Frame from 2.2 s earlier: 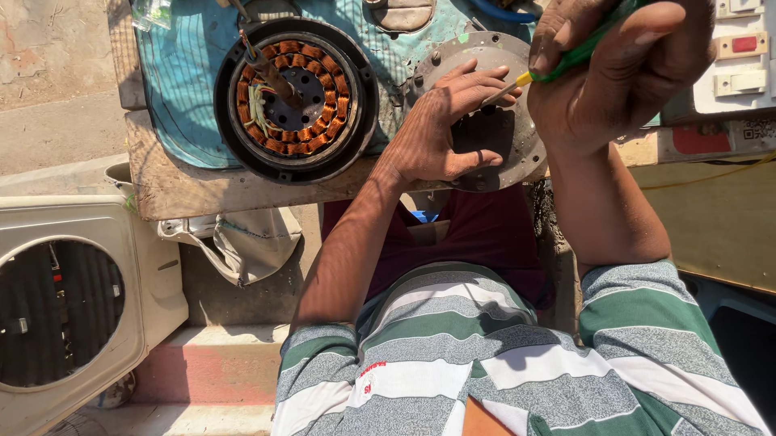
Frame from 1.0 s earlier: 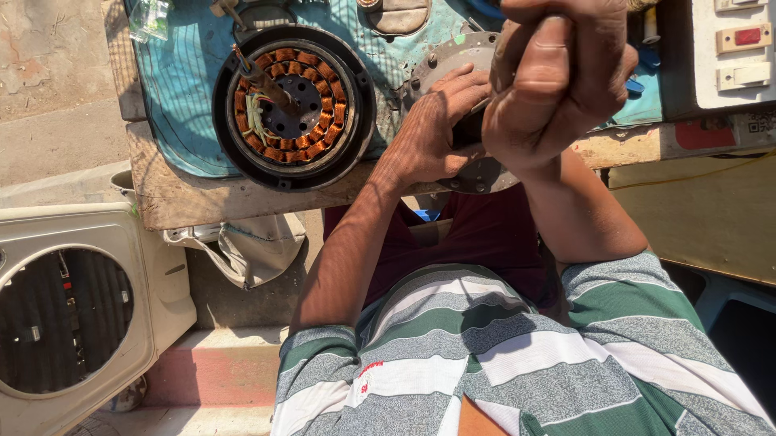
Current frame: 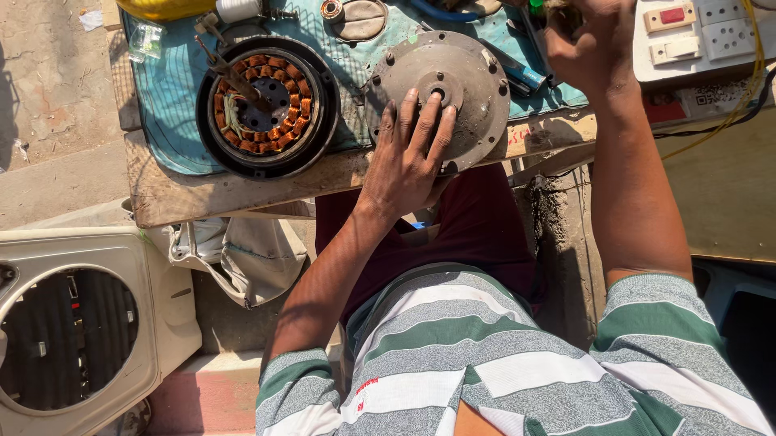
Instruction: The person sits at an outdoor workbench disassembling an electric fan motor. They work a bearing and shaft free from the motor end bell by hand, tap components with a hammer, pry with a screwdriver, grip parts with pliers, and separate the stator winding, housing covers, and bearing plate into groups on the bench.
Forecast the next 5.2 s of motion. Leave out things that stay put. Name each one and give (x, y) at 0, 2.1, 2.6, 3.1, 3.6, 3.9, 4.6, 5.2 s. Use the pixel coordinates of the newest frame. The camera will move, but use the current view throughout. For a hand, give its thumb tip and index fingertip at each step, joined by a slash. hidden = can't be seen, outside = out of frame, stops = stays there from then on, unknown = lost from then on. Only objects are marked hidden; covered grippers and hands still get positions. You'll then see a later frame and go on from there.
left hand: (450, 176)/(451, 107) (450, 188)/(446, 109) (438, 184)/(424, 118) (434, 185)/(409, 134) (392, 219)/(392, 215) (351, 256)/(317, 234) (347, 243)/(335, 233) (358, 245)/(348, 233)

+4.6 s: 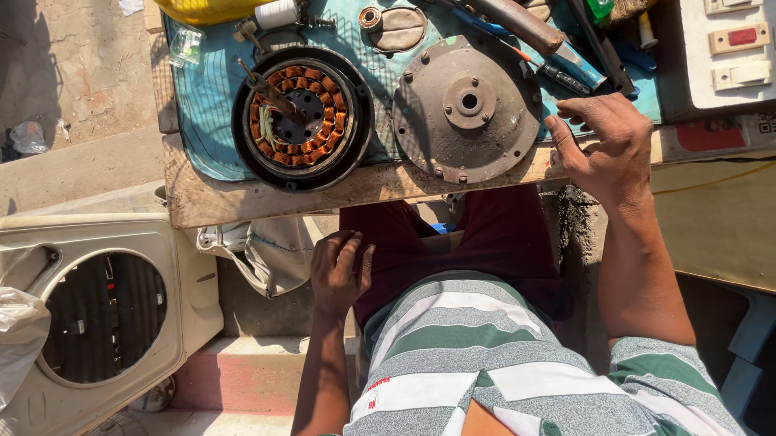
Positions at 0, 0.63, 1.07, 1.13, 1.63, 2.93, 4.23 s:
hammer with wooden handle: (509, 15) (509, 15) (509, 15) (497, 8) outside outside outside
steel ball bearing: hidden hidden hidden hidden outside (484, 14) hidden
small clear plastic wrapper: hidden hidden hidden hidden outside (471, 11) (440, 0)
left hand: (369, 244)/(359, 235) (380, 247)/(371, 236) (394, 245)/(386, 233) (396, 245)/(388, 233) (384, 256)/(376, 247) (465, 30)/(462, 21) outside
right hand: (550, 119)/(561, 110) (546, 132)/(556, 126) (539, 41)/(547, 19) (515, 28)/outside outside (490, 13)/(497, 8) (459, 19)/(455, 19)

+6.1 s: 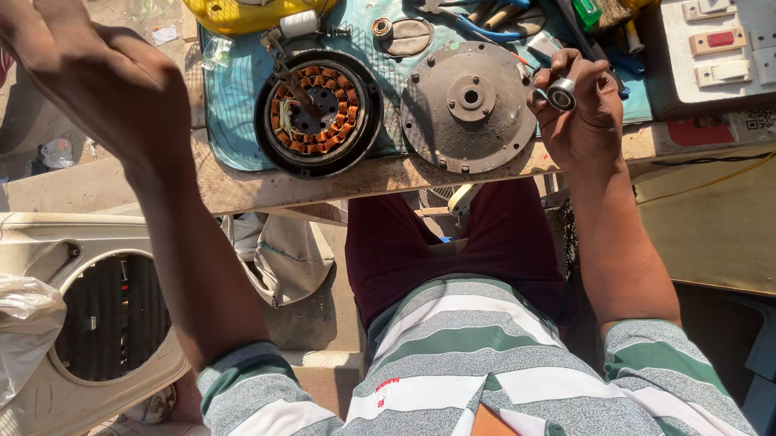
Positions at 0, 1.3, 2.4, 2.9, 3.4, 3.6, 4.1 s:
round grey metal motor cover: (469, 107) (458, 81) (469, 106) (477, 106) stops
steel ball bearing: (561, 96) (581, 23) (545, 66) (469, 113) (472, 114) stops
left hand: (66, 10)/outside (377, 70)/(430, 56) (424, 93)/(389, 79) (446, 123)/(401, 90) (456, 131)/(412, 97) (452, 135)/(410, 100) (452, 125)/(407, 91)
right hand: (604, 69)/(575, 89) (588, 43)/(582, 32) (532, 83)/(542, 75) (489, 128)/(475, 118) (490, 126)/(472, 106) (490, 126)/(469, 114) (481, 84)/(476, 61)

